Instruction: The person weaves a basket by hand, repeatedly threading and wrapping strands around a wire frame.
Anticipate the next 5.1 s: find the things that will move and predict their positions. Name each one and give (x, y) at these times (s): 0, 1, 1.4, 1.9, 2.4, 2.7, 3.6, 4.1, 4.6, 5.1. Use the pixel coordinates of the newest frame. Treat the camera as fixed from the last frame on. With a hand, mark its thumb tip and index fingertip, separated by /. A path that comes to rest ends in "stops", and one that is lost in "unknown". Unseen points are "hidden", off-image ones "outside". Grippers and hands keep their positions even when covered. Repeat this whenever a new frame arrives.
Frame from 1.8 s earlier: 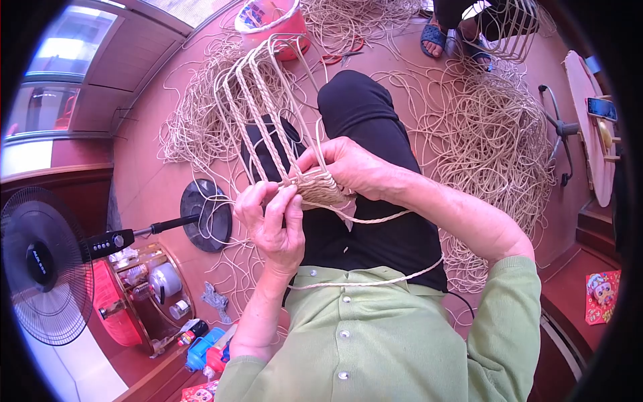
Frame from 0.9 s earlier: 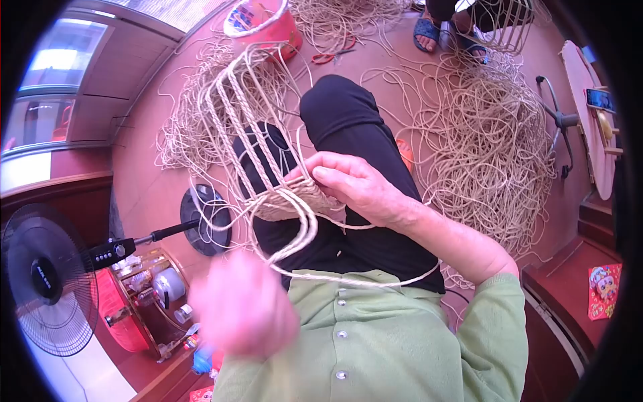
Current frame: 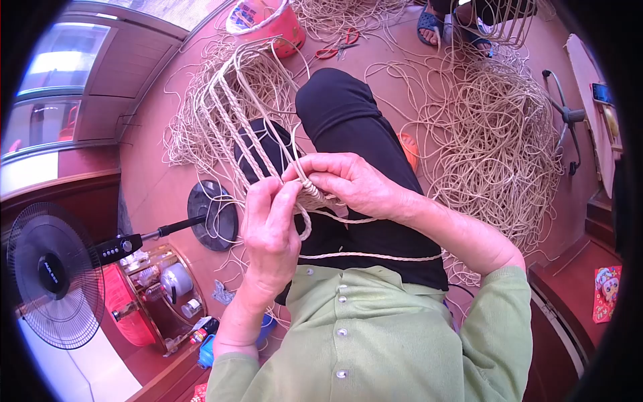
partly woven wire-frame basket: (263, 136) (252, 150) (263, 144) (281, 143) (287, 146) (280, 148) stops
beige weaving cord: (304, 221) (442, 135) (333, 170) (367, 157) (438, 153) (442, 121) (357, 154) (352, 157) (323, 179) (324, 183)
left hand: (286, 194)/(293, 180) (210, 198)/(250, 193) (245, 196)/(264, 189) (263, 189)/(276, 192) (267, 188)/(277, 189) (266, 190)/(279, 195) (294, 191)/(271, 170) (260, 192)/(252, 173) (302, 174)/(316, 167) (316, 177)/(328, 171)
right hand: (306, 177)/(287, 178) (567, 111)/(570, 118) (369, 156)/(373, 146) (410, 136)/(399, 121) (522, 114)/(516, 101) (542, 129)/(543, 126) (383, 149)/(383, 125) (392, 125)/(384, 132) (341, 188)/(329, 172) (338, 192)/(333, 184)

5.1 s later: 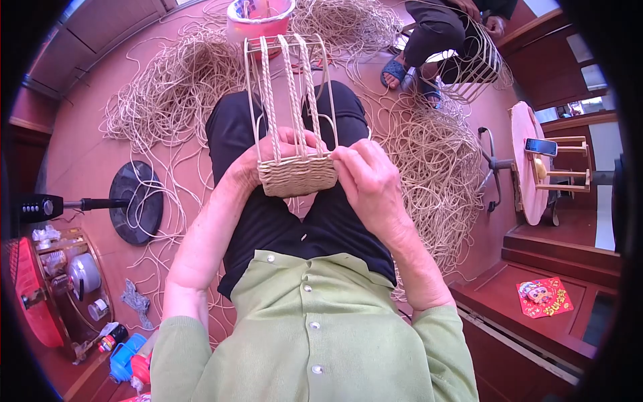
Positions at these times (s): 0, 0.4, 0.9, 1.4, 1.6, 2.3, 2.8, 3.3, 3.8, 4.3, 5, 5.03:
partly woven wire-frame basket: (289, 119) (288, 119) (283, 109) (287, 110) (283, 111) (300, 110) (294, 112) (292, 115) (294, 114) (293, 108) (298, 110) (299, 112)
beige weaving cord: (332, 154) (322, 153) (343, 169) (329, 140) (321, 137) (327, 145) (344, 147) (347, 149) (349, 147) (353, 140) (325, 159) (317, 176)
left hand: (316, 152)/(324, 151) (315, 152)/(324, 146) (329, 131)/(332, 133) (295, 129)/(301, 126) (296, 132)/(302, 129) (292, 144)/(297, 136) (284, 124)/(296, 119) (311, 152)/(316, 153) (311, 155)/(314, 154) (314, 146)/(322, 116) (282, 155)/(288, 151) (287, 155)/(292, 153)
right hand: (341, 165)/(341, 156) (327, 158)/(328, 148) (341, 139)/(336, 124) (340, 128)/(345, 125) (335, 118)/(332, 121) (341, 166)/(336, 148) (327, 177)/(325, 157) (326, 186)/(325, 162) (329, 186)/(326, 162) (330, 167)/(333, 146) (270, 223)/(257, 209) (257, 246)/(239, 231)

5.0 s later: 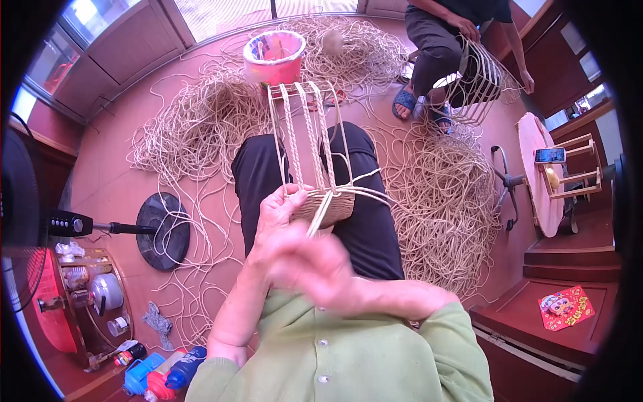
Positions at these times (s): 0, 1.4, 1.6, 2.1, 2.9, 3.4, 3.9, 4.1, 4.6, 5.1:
partly woven wire-frame basket: (311, 154) (312, 160) (315, 157) (316, 159) (313, 164) stops
beige weaving cord: (321, 211) (318, 235) (319, 237) (321, 238) (358, 194) (356, 215) (359, 210) (359, 214) (373, 218) (370, 214)
left hand: (302, 192)/(307, 190) (286, 201)/(304, 192) (294, 199)/(309, 189) (307, 197)/(315, 191) (291, 199)/(297, 197) (295, 215)/(299, 213) (297, 209)/(305, 207) (290, 211)/(300, 209) (288, 215)/(301, 211) (289, 222)/(301, 209)
right hand: (274, 267)/(260, 254) (323, 211)/(311, 197) (322, 204)/(318, 195) (323, 206)/(319, 197) (320, 227)/(313, 211) (314, 240)/(303, 224) (317, 242)/(307, 221) (316, 240)/(308, 224) (307, 226)/(310, 219) (309, 228)/(309, 216)

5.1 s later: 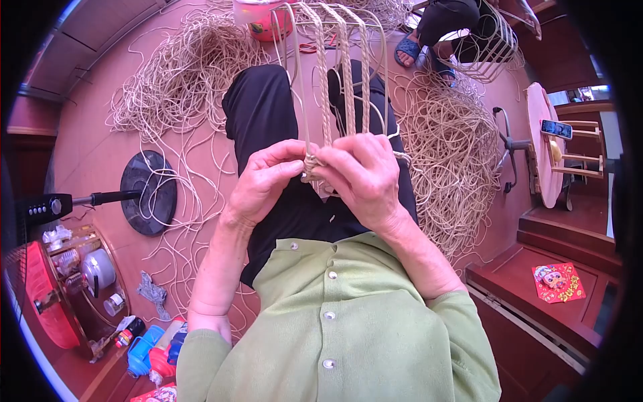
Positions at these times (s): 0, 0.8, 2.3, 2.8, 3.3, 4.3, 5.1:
partly woven wire-frame basket: (337, 94) (315, 97) (339, 90) (331, 92) (326, 93) (323, 94) (327, 90)
beige weaving cord: (402, 157) (221, 187) (274, 169) (434, 218) (233, 199) (268, 155) (269, 152)
left hand: (300, 164)/(314, 149) (111, 211)/(120, 232) (222, 191)/(226, 189) (241, 198)/(236, 175) (118, 226)/(108, 213) (252, 155)/(252, 164) (239, 148)/(252, 153)
right hand: (327, 171)/(328, 156) (373, 191)/(370, 192) (381, 152)/(384, 141) (373, 149)/(380, 141) (380, 134)/(371, 129) (360, 148)/(353, 141) (355, 139)/(355, 132)

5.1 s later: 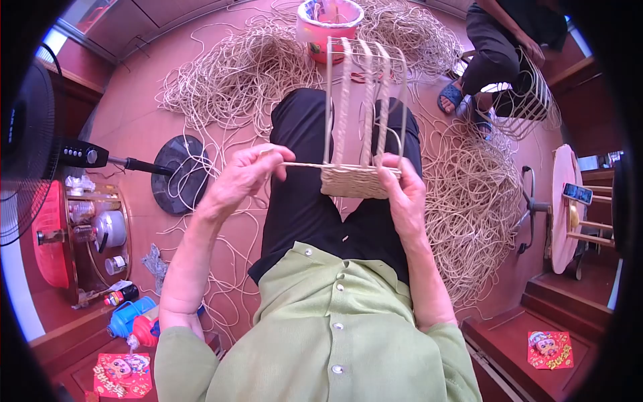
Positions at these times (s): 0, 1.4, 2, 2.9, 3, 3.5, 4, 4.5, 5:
partly woven wire-frame basket: (364, 123) (360, 113) (376, 98) (302, 126) (313, 125) (351, 123) (342, 122) (348, 119) (347, 116)
beige weaving cord: (303, 165) (345, 144) (388, 217) (414, 203) (422, 197) (433, 204) (434, 196) (419, 174) (395, 169)
left hand: (280, 155)/(289, 162) (317, 157)/(314, 154) (382, 202)/(391, 180) (307, 212)/(306, 207) (297, 190)/(299, 186) (307, 160)/(312, 162) (300, 162)/(302, 161) (306, 157)/(296, 159) (334, 177)/(324, 149)
right hand: (380, 170)/(381, 165) (380, 161)/(388, 153) (394, 256)/(402, 242) (524, 222)/(525, 218) (528, 215)/(527, 210) (514, 249)/(515, 249) (511, 232)/(511, 233) (472, 195)/(468, 195) (404, 175)/(410, 162)

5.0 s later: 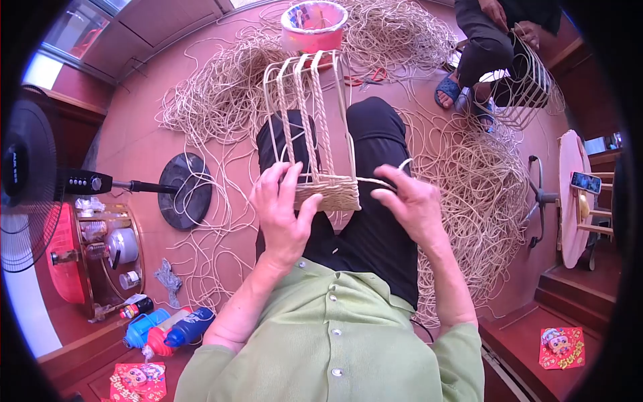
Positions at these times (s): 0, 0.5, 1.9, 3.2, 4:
partly woven wire-frame basket: (313, 136) (319, 144) (332, 127) (328, 141) (329, 128)
beige weaving cord: (376, 182) (382, 189) (380, 255) (375, 229) (408, 191)
left hand: (310, 196)/(296, 171) (328, 217)/(313, 186) (349, 182)/(344, 172) (335, 175)/(353, 128) (299, 165)/(296, 108)
right hand: (385, 187)/(391, 173) (396, 187)/(405, 206) (370, 195)/(367, 174) (358, 190)/(370, 182) (330, 182)/(340, 185)

